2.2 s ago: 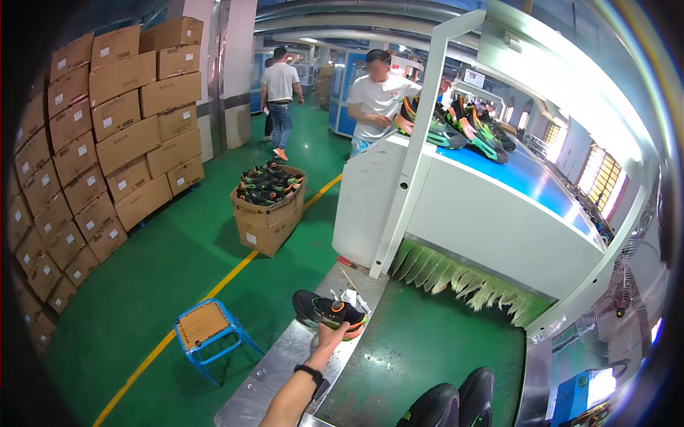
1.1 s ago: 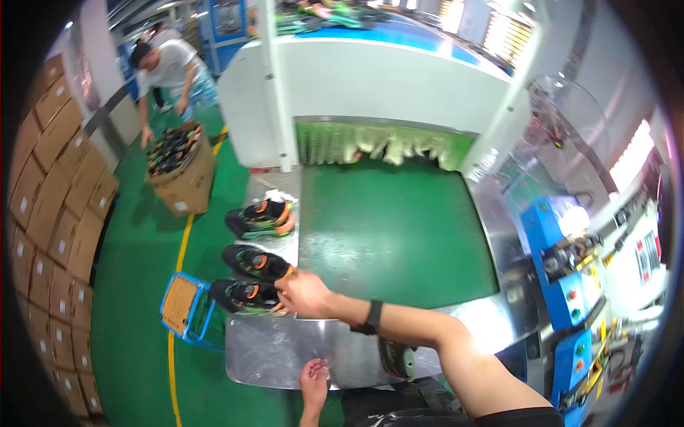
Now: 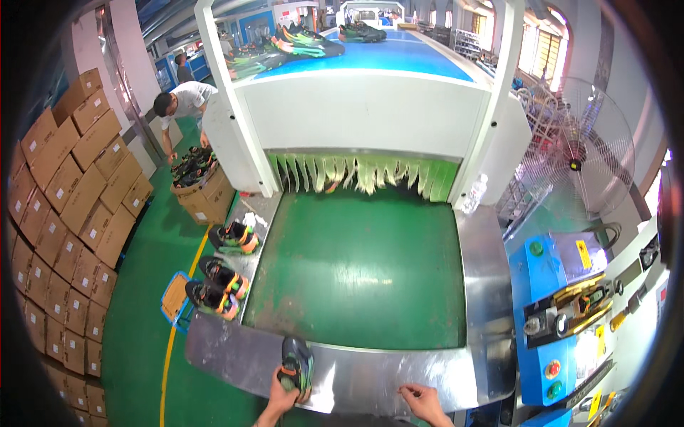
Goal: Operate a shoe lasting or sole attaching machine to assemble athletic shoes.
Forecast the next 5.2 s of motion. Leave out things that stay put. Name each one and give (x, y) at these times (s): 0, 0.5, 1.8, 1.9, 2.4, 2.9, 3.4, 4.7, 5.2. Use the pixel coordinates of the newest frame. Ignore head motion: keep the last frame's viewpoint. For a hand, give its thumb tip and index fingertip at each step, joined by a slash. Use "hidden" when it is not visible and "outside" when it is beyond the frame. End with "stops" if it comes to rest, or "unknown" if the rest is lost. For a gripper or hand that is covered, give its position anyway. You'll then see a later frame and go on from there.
black and green sneaker on a last: hidden hidden (440, 340) (465, 358) hidden hidden hidden hidden hidden
black and green sneaker on a last: hidden hidden hidden hidden hidden hidden outside (472, 426) (424, 367)
left hand: (296, 390)/(285, 366) (315, 279)/(306, 262) (422, 340)/(435, 312) (440, 351)/(450, 328) unknown
right hand: (405, 390)/(403, 388) (347, 256)/(351, 246) (421, 387)/(449, 356) (440, 408)/(469, 375) unknown

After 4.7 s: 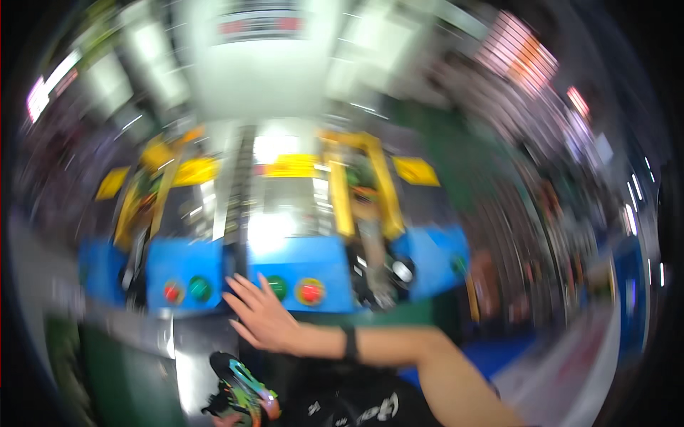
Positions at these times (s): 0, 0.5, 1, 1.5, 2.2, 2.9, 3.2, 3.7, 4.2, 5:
black and green sneaker on a last: (244, 390) (195, 408) (195, 412) stops
black and green sneaker on a last: (145, 190) (145, 190) (145, 190) (145, 190) (145, 190) (145, 190) (145, 190) (115, 179) (108, 344) (183, 354)
black and green sneaker on a last: hidden hidden (73, 376) (87, 384) outside (198, 405) (155, 318) (125, 256) (144, 188) (155, 190)
left hand: (239, 411)/(226, 400) (223, 412)/(202, 410) outside outside outside (192, 404)/(188, 385) (134, 227)/(118, 211) (108, 196)/(111, 174) (118, 381)/(114, 373) (199, 383)/(188, 372)
right hand: (240, 328)/(232, 301) (232, 387)/(231, 385) (110, 392)/(100, 376) (99, 375)/(98, 370) outside (240, 413)/(226, 379) (219, 358)/(220, 328) (152, 279)/(164, 266) (151, 173)/(163, 166) (156, 186)/(168, 170)

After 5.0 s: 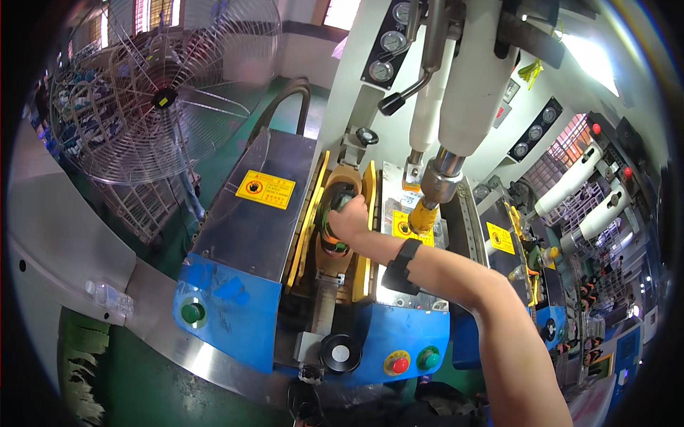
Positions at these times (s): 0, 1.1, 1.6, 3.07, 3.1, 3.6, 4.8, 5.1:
black and green sneaker on a last: (305, 404) hidden hidden (322, 422) (323, 424) outside outside outside
left hand: outside/(305, 423) (321, 377)/(305, 367) (319, 374)/(301, 367) outside/(311, 426) outside outside outside outside
right hand: (333, 214)/(354, 201) (274, 353)/(276, 321) (274, 355)/(275, 317) (430, 414)/(424, 392) (430, 423)/(419, 402) outside outside outside

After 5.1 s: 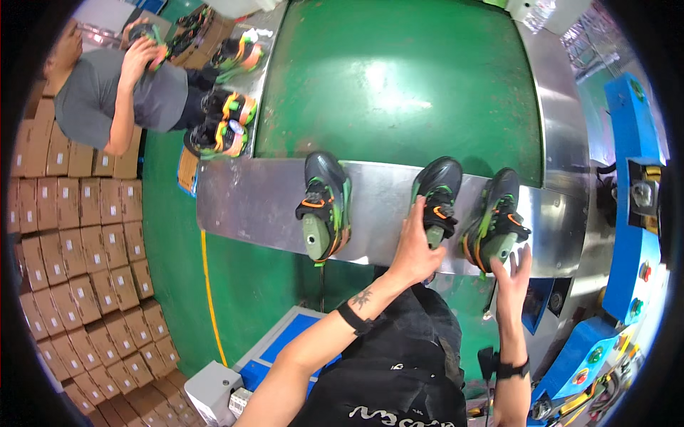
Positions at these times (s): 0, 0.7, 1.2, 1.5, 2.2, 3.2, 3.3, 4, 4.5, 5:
black and green sneaker on a last: (495, 220) (562, 277) outside outside outside stops
black and green sneaker on a last: (436, 200) (468, 207) outside outside outside outside outside outside outside outside
left hand: (435, 242)/(417, 196) (460, 222)/(482, 183) outside outside outside outside outside outside outside outside
right hand: (497, 260)/(520, 241) (529, 331)/(552, 300) outside outside outside outside outside outside outside outside

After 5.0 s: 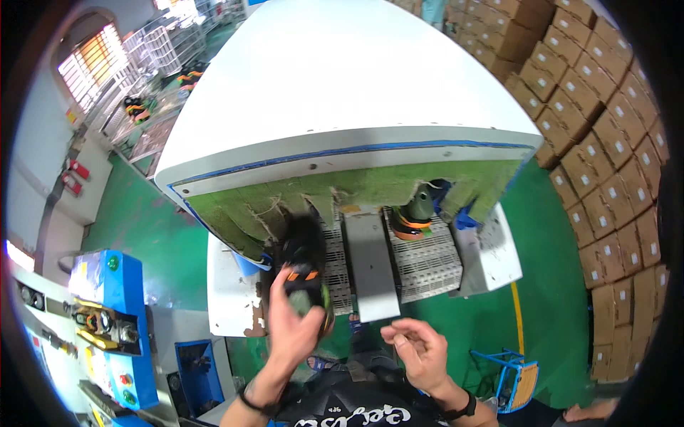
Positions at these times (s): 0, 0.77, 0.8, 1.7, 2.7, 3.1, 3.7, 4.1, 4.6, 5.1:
black and green sneaker on a last: hidden hidden hidden hidden hidden hidden (86, 321) (86, 321) (91, 321) (74, 327)
black and green sneaker on a last: hidden hidden hidden hidden hidden outside hidden (69, 314) (69, 263) (57, 269)
left hand: (316, 310)/(291, 268) (291, 397)/(280, 375) (288, 401)/(277, 379) outside outside outside outside (122, 397)/(116, 400) (94, 317)/(93, 325) (81, 347)/(78, 341)
right hand: (397, 336)/(394, 323) (264, 405)/(256, 400) (256, 418)/(250, 412) outside outside outside outside (98, 299)/(96, 293) (81, 261)/(76, 243) (75, 269)/(69, 257)

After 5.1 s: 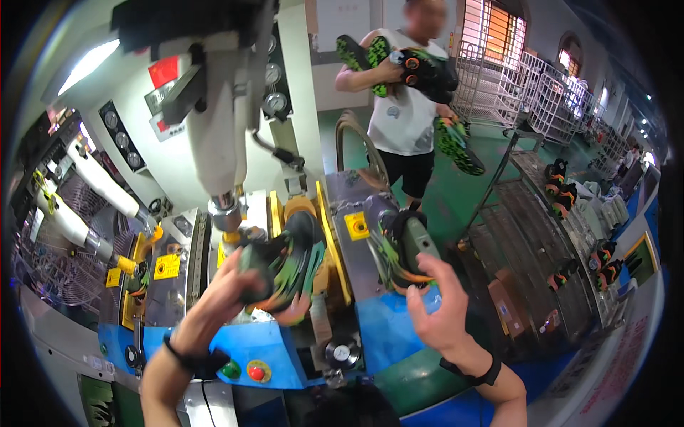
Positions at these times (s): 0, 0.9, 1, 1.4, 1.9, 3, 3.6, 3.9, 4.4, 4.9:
black and green sneaker on a last: (286, 265) hidden hidden hidden outside outside hidden hidden hidden hidden
black and green sneaker on a last: (399, 248) (382, 256) stops
black round adjustment knob: (341, 353) (341, 353) (341, 353) (341, 353) (341, 353) (341, 353) (341, 353) (341, 353) (317, 366) (334, 362)
left hand: (259, 285)/(264, 261) outside outside (201, 422)/(198, 418) outside outside outside/(226, 418) outside/(256, 420) outside/(265, 426) outside
right hand: (413, 291)/(426, 259) (256, 390)/(251, 381) (252, 387)/(250, 380) (179, 424)/(180, 421) (161, 412)/(160, 411) (168, 421)/(164, 416) (324, 311)/(341, 298) (327, 307)/(343, 294) (318, 378)/(308, 364) (336, 382)/(321, 377)

